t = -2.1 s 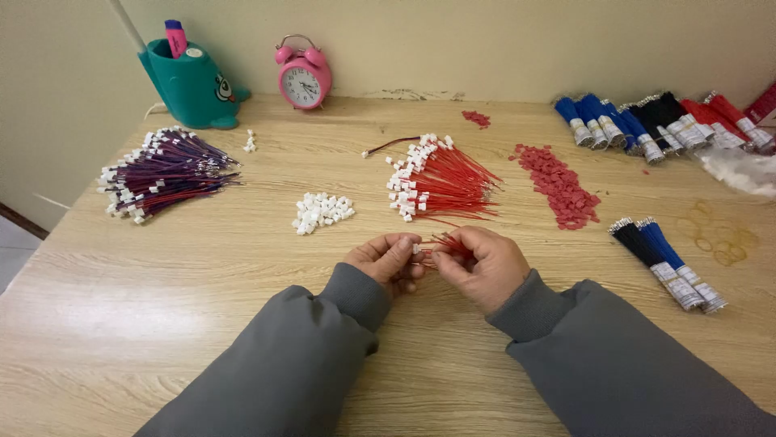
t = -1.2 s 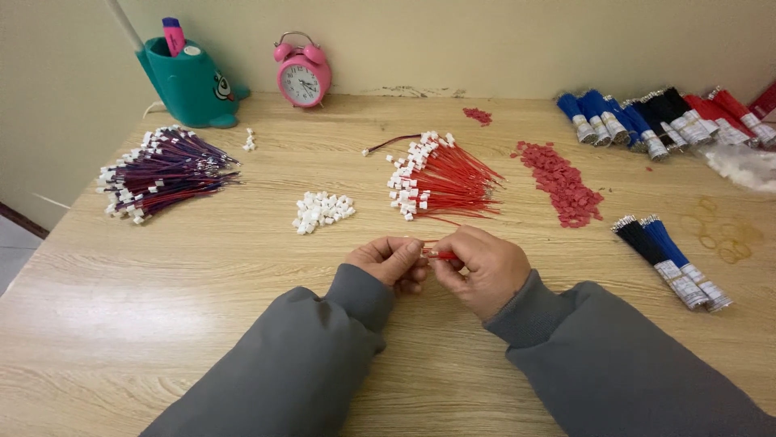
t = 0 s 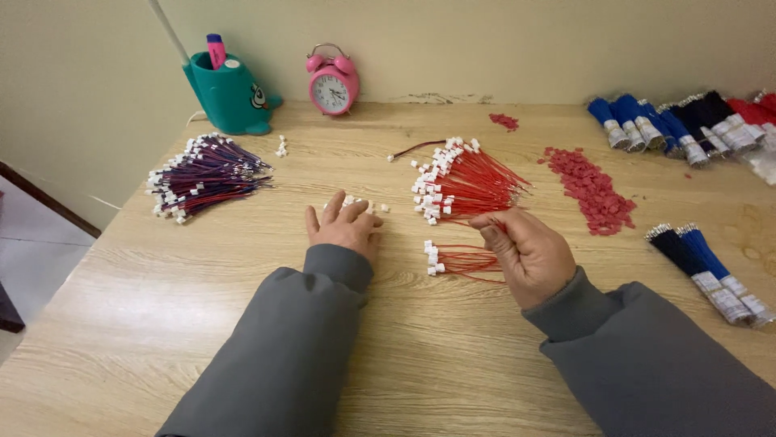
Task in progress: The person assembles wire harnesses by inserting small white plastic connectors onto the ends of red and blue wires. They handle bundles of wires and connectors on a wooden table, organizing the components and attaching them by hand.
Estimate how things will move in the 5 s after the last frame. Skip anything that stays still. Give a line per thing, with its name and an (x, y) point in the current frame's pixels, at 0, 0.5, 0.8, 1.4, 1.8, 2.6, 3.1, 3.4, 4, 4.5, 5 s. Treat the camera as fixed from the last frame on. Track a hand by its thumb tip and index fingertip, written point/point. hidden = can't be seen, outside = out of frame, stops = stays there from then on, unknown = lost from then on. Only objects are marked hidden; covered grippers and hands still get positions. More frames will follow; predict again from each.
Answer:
small bunch of loose red wires: (495, 223) (482, 228) (479, 230) (466, 243) (461, 248) (469, 248) (473, 245) (473, 248) (473, 249) (470, 256) (516, 202)
left hand: (375, 236)/(377, 225) (379, 238)/(377, 232) (392, 223)/(393, 208) (426, 244)/(434, 232) (440, 248)/(444, 244) (428, 242)/(439, 236) (425, 238)/(437, 242) (427, 242)/(437, 241) (432, 245)/(440, 241) (440, 247)/(444, 245) (416, 235)/(416, 214)
right hand: (488, 223)/(478, 222) (485, 231)/(478, 227) (480, 233)/(473, 229) (465, 247)/(461, 248) (460, 252)/(460, 253) (454, 256)/(458, 251) (459, 254)/(461, 249) (460, 252)/(461, 257) (461, 252)/(463, 259) (455, 256)/(457, 262) (528, 202)/(516, 199)

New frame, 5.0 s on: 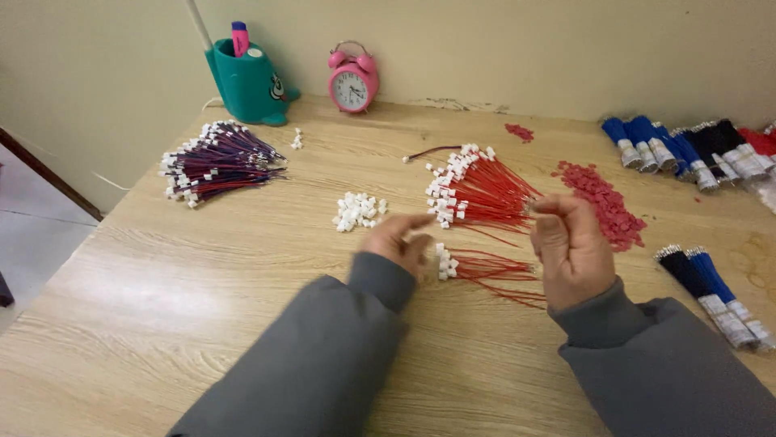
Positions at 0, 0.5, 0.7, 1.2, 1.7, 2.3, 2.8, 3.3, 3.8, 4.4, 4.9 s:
small bunch of loose red wires: (536, 211) (498, 234) (489, 243) (473, 255) (484, 249) (491, 248) (490, 252) (489, 255) (486, 262) (539, 208) (510, 224)
small white connector: hidden hidden hidden hidden hidden (464, 252) (462, 254) (464, 254) (467, 259) (455, 272) (462, 286)
left hand: (428, 238)/(430, 217) (380, 237)/(377, 231) (397, 235)/(391, 227) (459, 260)/(457, 255) (456, 258)/(461, 256) (452, 255)/(454, 245) (450, 254)/(458, 243) (453, 257)/(459, 245) (456, 259)/(462, 250) (457, 269)/(458, 261) (368, 240)/(364, 238)
right hand: (549, 212)/(536, 209) (500, 238)/(492, 240) (489, 243)/(482, 247) (478, 263)/(477, 268) (477, 256)/(475, 257) (481, 255)/(479, 257) (479, 259)/(479, 261) (478, 261)/(481, 264) (474, 266)/(478, 268) (547, 206)/(529, 209) (513, 228)/(505, 233)

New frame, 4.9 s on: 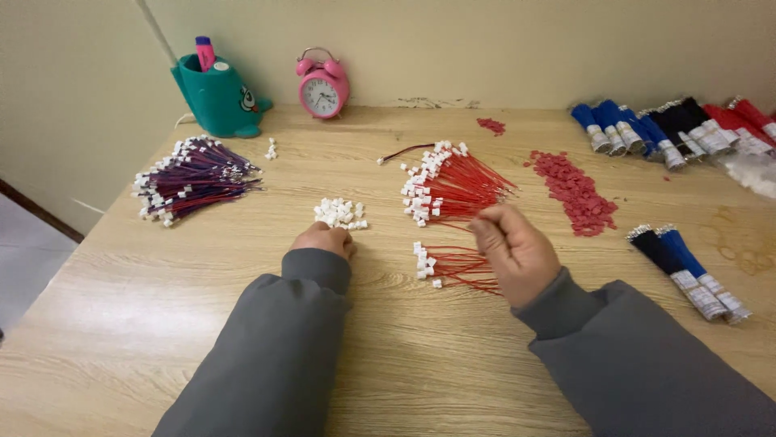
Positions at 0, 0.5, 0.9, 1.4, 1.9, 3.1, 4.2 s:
small bunch of loose red wires: (478, 218) (451, 251) (454, 246) (460, 244) (463, 246) (464, 234) (452, 251)
left hand: (349, 245)/(345, 243) (432, 256)/(433, 250) (431, 252)/(432, 252) (423, 246)/(427, 243) (426, 256)/(430, 243) (376, 231)/(379, 213) (430, 254)/(436, 247)
right hand: (480, 223)/(475, 227) (447, 256)/(444, 261) (444, 254)/(442, 258) (449, 257)/(449, 253) (448, 264)/(450, 259) (463, 238)/(457, 236) (451, 252)/(448, 253)

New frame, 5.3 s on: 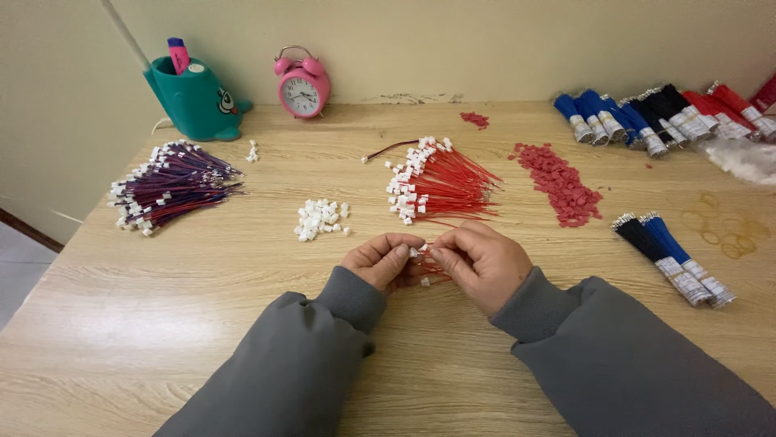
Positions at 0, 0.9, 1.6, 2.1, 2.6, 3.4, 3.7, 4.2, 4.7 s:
small bunch of loose red wires: (436, 249) (433, 254) (458, 222) (442, 241) (435, 246) (433, 250) (433, 250) (430, 254) hidden
left hand: (410, 247)/(421, 241) (419, 247)/(426, 244) (375, 235)/(374, 218) (353, 239)/(349, 235) (410, 247)/(407, 236) (416, 255)/(411, 239) (417, 254)/(412, 240) (424, 259)/(419, 247) (381, 241)/(381, 209)
right hand: (435, 250)/(435, 253) (431, 258)/(435, 259) (460, 229)/(455, 220) (444, 242)/(440, 242) (440, 248)/(440, 246) (437, 250)/(436, 252) (434, 253)/(439, 256) (431, 257)/(437, 261) (426, 290)/(432, 222)

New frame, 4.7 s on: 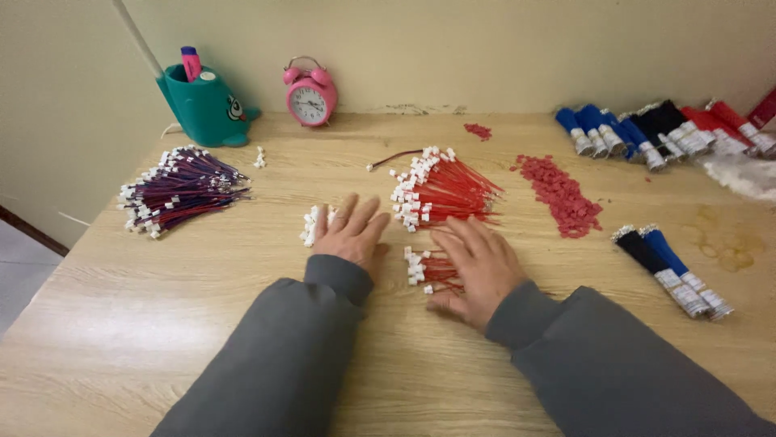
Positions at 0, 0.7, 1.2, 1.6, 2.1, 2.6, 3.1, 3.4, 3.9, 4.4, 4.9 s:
blue wire bundle with paper wrap: (684, 272) (684, 272) (684, 272) (684, 272) (684, 272) (684, 272) (684, 272) (670, 256) (667, 258) (673, 260) (625, 209)
large pile of red wires with white connectors: (444, 189) (439, 193) (434, 217) (433, 251) (424, 259) (427, 274) stops
left hand: (384, 250)/(385, 218) (361, 225)/(361, 207) (367, 228)/(367, 202) (389, 228)/(376, 193) (400, 223)/(383, 193) (385, 223)/(368, 198) (386, 231)/(375, 203) (388, 232)/(378, 205) (388, 233)/(379, 206) (390, 232)/(380, 206) (391, 226)/(377, 191)
right hand: (427, 299)/(435, 232) (432, 211)/(445, 172) (430, 227)/(440, 191) (439, 246)/(449, 205) (432, 264)/(447, 223) (421, 263)/(433, 214) (691, 265)/(696, 261) (660, 266)/(676, 259) (674, 270)/(677, 274) (680, 269)/(684, 273) (632, 223)/(634, 218)

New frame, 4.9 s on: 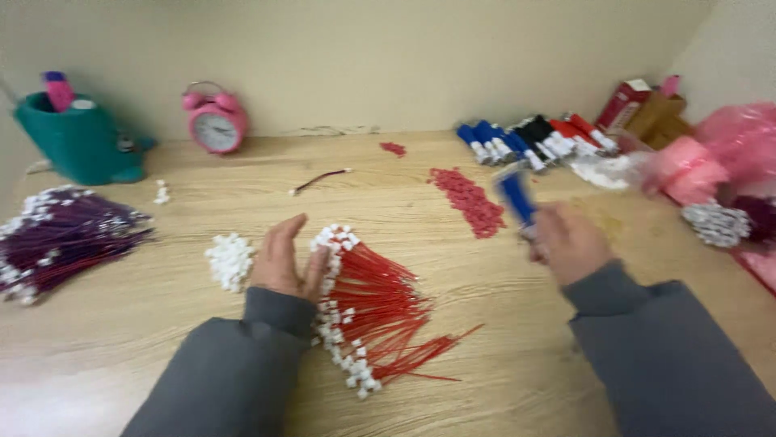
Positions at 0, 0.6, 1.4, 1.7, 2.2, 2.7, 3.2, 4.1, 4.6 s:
blue wire bundle with paper wrap: (523, 209) (375, 239) (444, 179) (446, 183) (437, 189) (434, 191) (411, 196) (418, 265) (412, 271)
red and blue two-wire harness: (320, 177) (320, 177) (365, 165) (393, 202) (385, 207) (382, 207) (310, 178) (320, 187) (320, 187)
left hand: (322, 250)/(303, 216) (278, 212)/(265, 192) (325, 175)/(325, 171) (370, 212)/(368, 203) (357, 216)/(356, 200) (350, 216)/(349, 198) (295, 182)/(292, 173) (418, 280)/(413, 253) (418, 293)/(413, 257)
right hand: (530, 220)/(530, 215) (389, 243)/(383, 237) (420, 184)/(422, 182) (418, 181)/(420, 181) (406, 196)/(414, 192) (403, 199)/(412, 193) (408, 229)/(401, 199) (453, 240)/(460, 227) (431, 250)/(437, 252)

